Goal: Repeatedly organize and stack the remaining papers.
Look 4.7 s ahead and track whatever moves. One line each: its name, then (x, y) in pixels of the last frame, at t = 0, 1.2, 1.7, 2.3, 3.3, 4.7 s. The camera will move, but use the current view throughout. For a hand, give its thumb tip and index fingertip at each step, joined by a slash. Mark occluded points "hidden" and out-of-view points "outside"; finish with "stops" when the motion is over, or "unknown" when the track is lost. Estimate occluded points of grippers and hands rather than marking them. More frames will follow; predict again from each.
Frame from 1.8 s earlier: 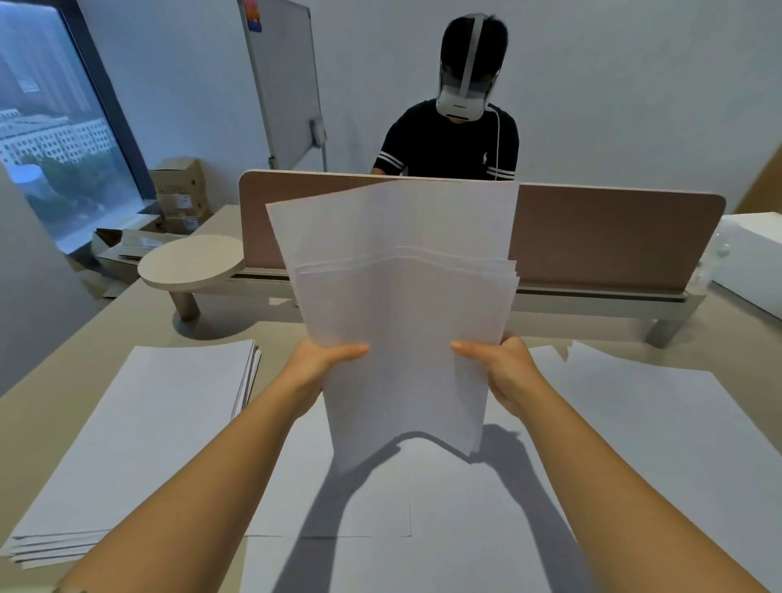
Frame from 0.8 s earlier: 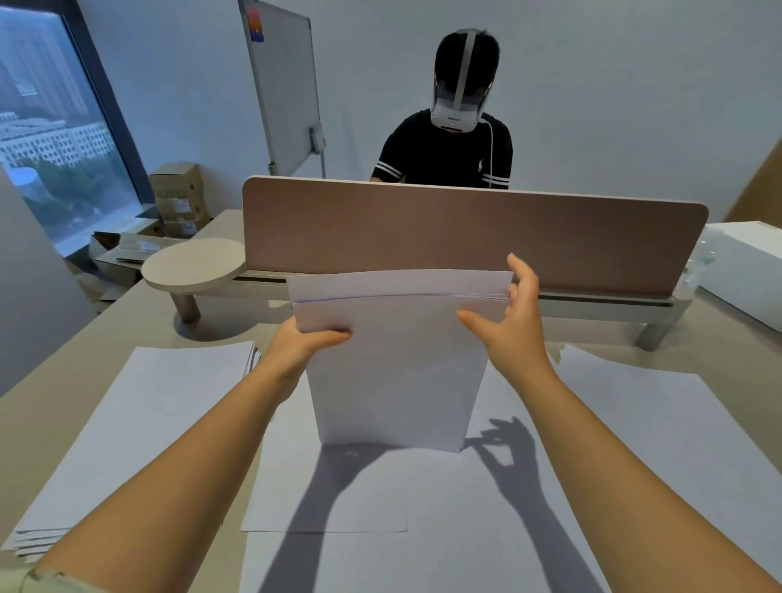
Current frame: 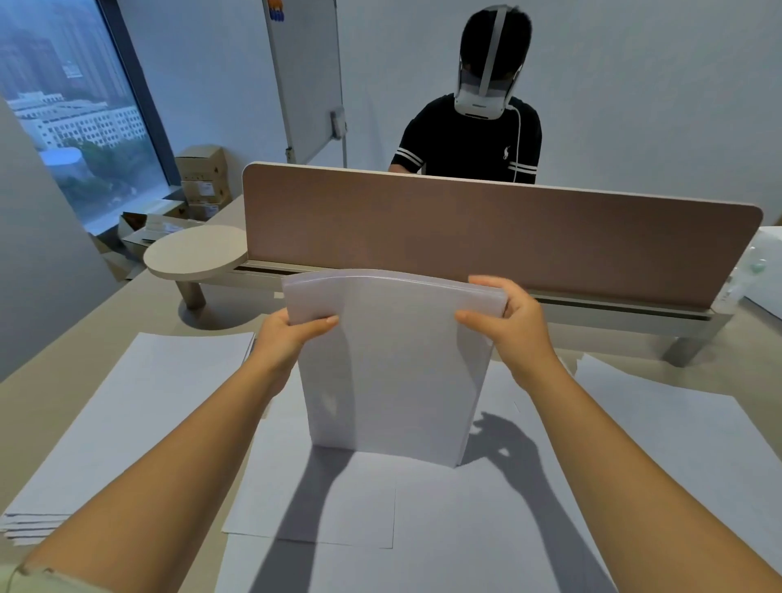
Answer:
bundle of white sheets: (393, 367) (422, 370) (311, 384) (161, 419) hidden hidden
bundle of white sheets: (672, 459) (672, 459) (672, 459) (672, 459) (672, 459) (663, 544)
left hand: (335, 316)/(326, 301) (370, 409)/(365, 380) (229, 375)/(228, 367) (85, 419)/(99, 400) (399, 470)/(389, 458) (440, 466)/(432, 460)
right hand: (454, 311)/(463, 280) (475, 402)/(465, 377) (394, 366)/(368, 355) (238, 407)/(221, 406) (548, 476)/(547, 460) (620, 497)/(640, 481)

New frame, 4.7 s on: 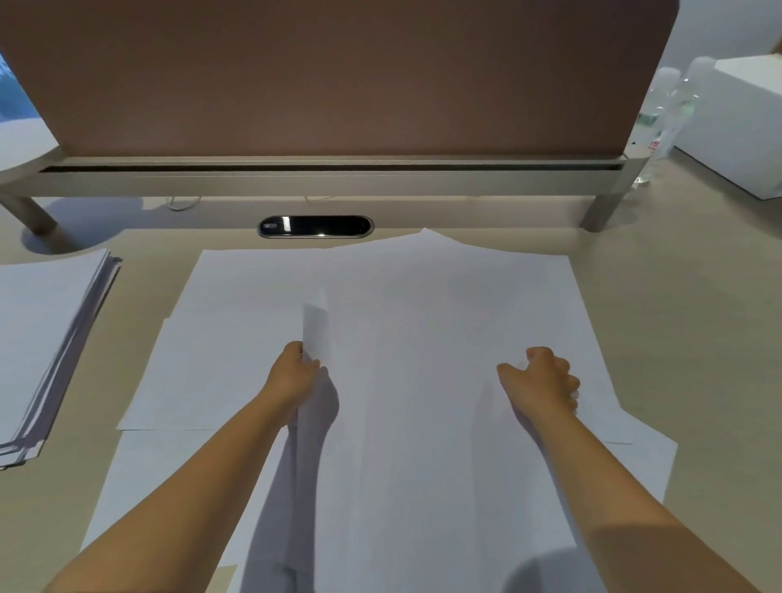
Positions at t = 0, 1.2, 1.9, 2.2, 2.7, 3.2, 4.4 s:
bundle of white sheets: (428, 397) (406, 393) (399, 385) (385, 369) (387, 384) (405, 401) (357, 329)
left hand: (313, 361)/(313, 357) (325, 360)/(328, 374) (327, 353)/(328, 370) (312, 348)/(311, 348) (310, 366)/(309, 363) (334, 381)/(308, 376) (251, 329)/(265, 328)
right hand: (503, 366)/(529, 348) (458, 376)/(461, 370) (459, 380)/(461, 372) (450, 350)/(465, 327) (452, 360)/(475, 332) (455, 379)/(475, 370) (420, 339)/(421, 329)

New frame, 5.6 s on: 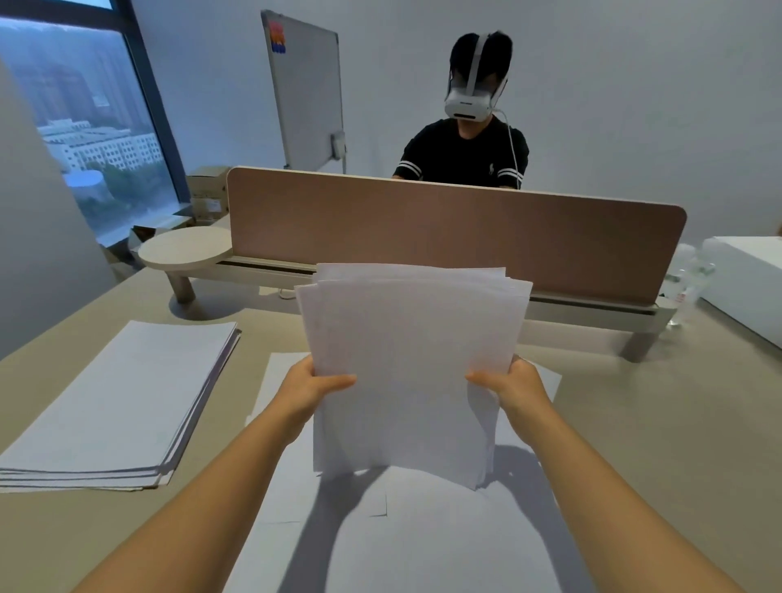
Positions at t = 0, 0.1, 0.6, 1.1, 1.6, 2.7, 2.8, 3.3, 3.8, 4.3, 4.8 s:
bundle of white sheets: (409, 373) (413, 375) (419, 379) (414, 364) (425, 357) (308, 381) (257, 382) (132, 393) hidden hidden hidden
bundle of white sheets: (397, 520) (397, 520) (397, 520) (397, 520) (397, 520) (397, 520) (397, 520) (397, 520) (397, 520) (397, 520) (401, 466)
left hand: (355, 380)/(350, 355) (361, 378)/(359, 356) (372, 337)/(363, 312) (364, 362)/(363, 347) (374, 369)/(371, 350) (235, 387)/(240, 371) (181, 383)/(186, 373) (55, 386)/(73, 365) (128, 372)/(135, 361) (276, 445)/(251, 426) (309, 449)/(277, 418)
right hand: (463, 373)/(470, 354) (459, 374)/(467, 354) (474, 349)/(479, 326) (481, 325)/(485, 321) (473, 369)/(476, 352) (384, 388)/(376, 387) (332, 382)/(323, 380) (206, 385)/(193, 376) (261, 377)/(271, 370) (437, 422)/(453, 411) (467, 446)/(518, 423)

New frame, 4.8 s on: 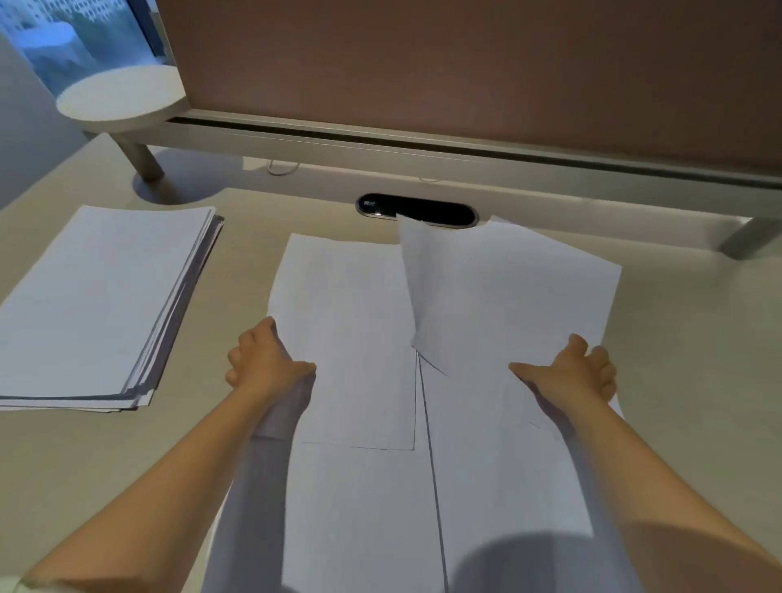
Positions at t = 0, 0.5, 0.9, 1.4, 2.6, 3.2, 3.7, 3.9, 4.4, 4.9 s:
bundle of white sheets: (428, 403) (414, 391) (379, 394) (413, 366) (444, 401) (459, 392) (461, 415) (461, 397) (435, 386) (430, 379)
left hand: (313, 364)/(273, 327) (288, 360)/(266, 352) (252, 376)/(248, 370) (314, 338)/(316, 339) (385, 340)/(380, 345) (376, 370)/(373, 386) (376, 410)/(374, 398) (353, 331)/(337, 317) (342, 299)/(335, 290) (387, 312)/(352, 284)
right hand: (507, 364)/(573, 337) (501, 360)/(534, 323) (386, 337)/(385, 357) (474, 346)/(468, 333) (524, 355)/(547, 334) (557, 376)/(543, 353) (585, 407)/(583, 414) (580, 399)/(573, 392) (540, 361)/(546, 345) (486, 333)/(502, 309)

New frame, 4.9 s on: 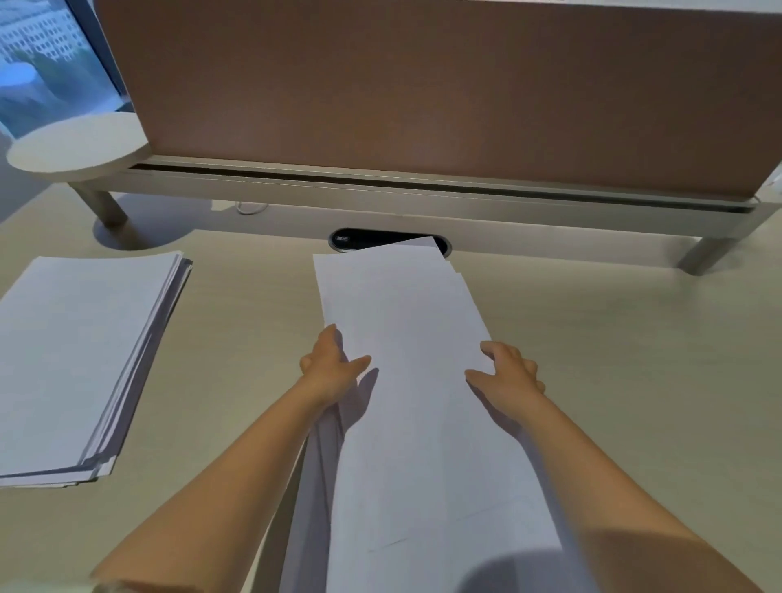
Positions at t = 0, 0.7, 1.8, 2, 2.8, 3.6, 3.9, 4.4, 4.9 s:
bundle of white sheets: (415, 410) (411, 467) (293, 235) (269, 142) (304, 148) (322, 332) (328, 304) (351, 345) (355, 332)
left hand: (366, 351)/(329, 323) (339, 442)/(331, 457) (158, 285)/(166, 263) (122, 232)/(132, 202) (177, 247)/(163, 204) (220, 325)/(199, 266) (237, 278)/(203, 240) (284, 352)/(258, 289) (281, 394)/(282, 347)
right hand: (467, 365)/(481, 339) (483, 433)/(488, 433) (397, 285)/(396, 259) (401, 231)/(410, 207) (413, 229)/(425, 223) (421, 307)/(429, 279) (415, 253)/(431, 226) (423, 317)/(431, 298) (424, 364)/(430, 351)

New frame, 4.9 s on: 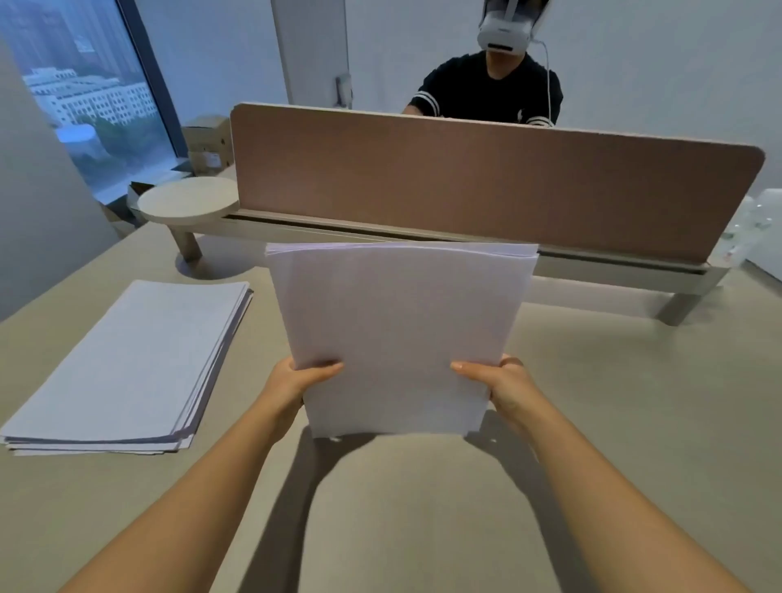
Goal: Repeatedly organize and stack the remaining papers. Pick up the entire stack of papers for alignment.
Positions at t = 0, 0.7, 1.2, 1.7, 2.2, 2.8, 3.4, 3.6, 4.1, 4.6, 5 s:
thick stack of white paper: (137, 364) (137, 364) (137, 364) (137, 364) (137, 364) (209, 378) (326, 419) (359, 435) (365, 407) (369, 372) (363, 264)
bundle of white sheets: (398, 336) (397, 323) (388, 329) (200, 343) (160, 362) hidden hidden hidden hidden hidden hidden
left hand: (349, 372)/(343, 346) (351, 338)/(341, 311) (338, 377)/(331, 359) (114, 347)/(124, 340) (99, 364)/(92, 364) (91, 377)/(110, 370) (227, 432)/(237, 422) (271, 442)/(276, 431) (274, 449)/(275, 442) (283, 425)/(254, 389) (254, 345)/(249, 330)
right hand: (446, 366)/(451, 354) (442, 332)/(450, 315) (449, 365)/(436, 349) (267, 345)/(264, 346) (212, 354)/(241, 345) (198, 353)/(217, 345) (346, 419)/(357, 425) (382, 434)/(388, 433) (386, 451)/(394, 429) (397, 436)/(403, 407) (406, 373)/(428, 353)

